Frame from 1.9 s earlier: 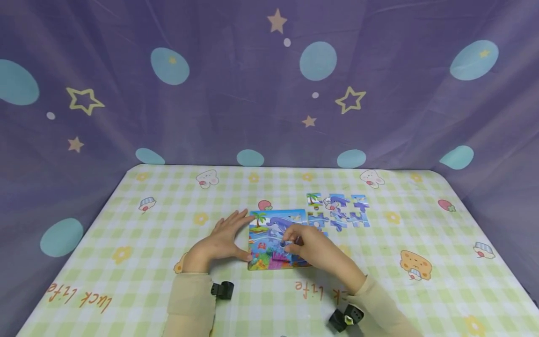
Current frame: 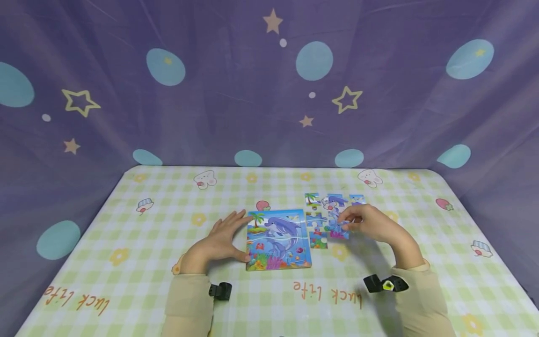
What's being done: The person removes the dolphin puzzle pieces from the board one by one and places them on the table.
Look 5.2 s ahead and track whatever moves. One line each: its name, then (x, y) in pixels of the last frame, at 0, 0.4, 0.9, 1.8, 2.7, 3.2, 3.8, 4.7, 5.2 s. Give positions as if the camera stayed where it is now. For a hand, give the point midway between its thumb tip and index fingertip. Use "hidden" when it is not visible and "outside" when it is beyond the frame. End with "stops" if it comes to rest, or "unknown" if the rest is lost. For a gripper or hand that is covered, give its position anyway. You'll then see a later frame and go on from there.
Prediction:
puzzle piece with pink coral: (338, 230) (340, 236) (340, 240) stops
blue corner puzzle piece with red fish: (300, 256) (300, 256) (300, 256) (300, 256) (300, 256) (298, 256) (298, 255) (297, 252) (302, 246)
right hand: (334, 225) (334, 230) (335, 234) (325, 224) (288, 246) (286, 249) (286, 250) (290, 244) (302, 237)

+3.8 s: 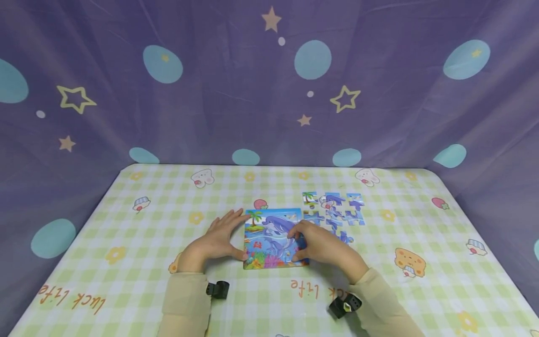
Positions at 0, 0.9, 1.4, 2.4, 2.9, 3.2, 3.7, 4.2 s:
blue corner puzzle piece with red fish: (296, 254) (294, 250) (300, 244) (343, 231) (357, 234) (361, 235) stops
right hand: (284, 249) (288, 243) (299, 236) (338, 221) (351, 220) (355, 223) (354, 228) (353, 230)

